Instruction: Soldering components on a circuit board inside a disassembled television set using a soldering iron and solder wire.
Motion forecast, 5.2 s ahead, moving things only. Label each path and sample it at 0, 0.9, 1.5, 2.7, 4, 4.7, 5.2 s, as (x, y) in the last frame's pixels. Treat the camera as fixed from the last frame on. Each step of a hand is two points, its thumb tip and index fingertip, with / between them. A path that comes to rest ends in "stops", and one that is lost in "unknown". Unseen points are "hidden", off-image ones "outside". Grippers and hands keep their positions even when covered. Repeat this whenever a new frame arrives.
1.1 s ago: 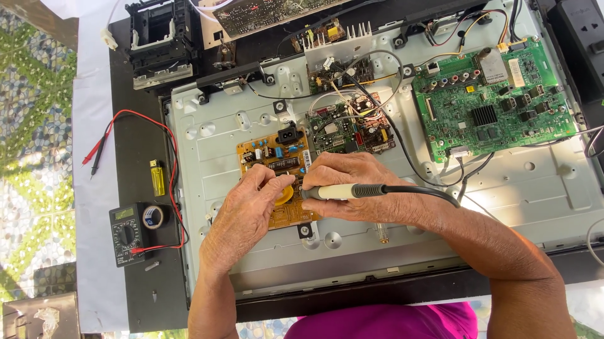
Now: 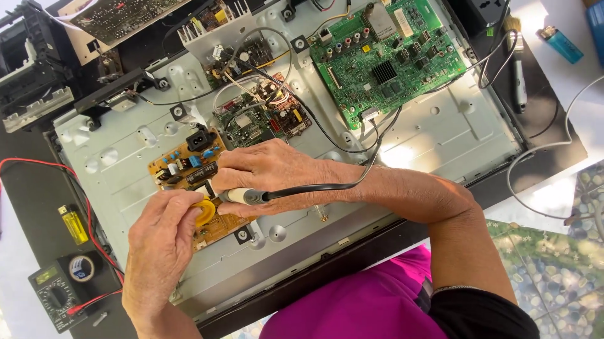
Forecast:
soldering iron with cream handle: (241, 196) (259, 180) (258, 185) (253, 188) (253, 190) stops
yellow solder wire spool: (203, 212) (197, 212) (200, 215) (202, 231) (208, 243) stops
left hand: (195, 207)/(202, 195) (189, 213)/(196, 191) (194, 216)/(198, 200) (198, 235)/(197, 220) (207, 248)/(208, 232) stops
right hand: (218, 203)/(221, 186) (219, 200)/(223, 186) (216, 205)/(226, 193) (215, 211)/(224, 198) (214, 211)/(225, 198) (213, 213)/(220, 200) (213, 214)/(217, 199)

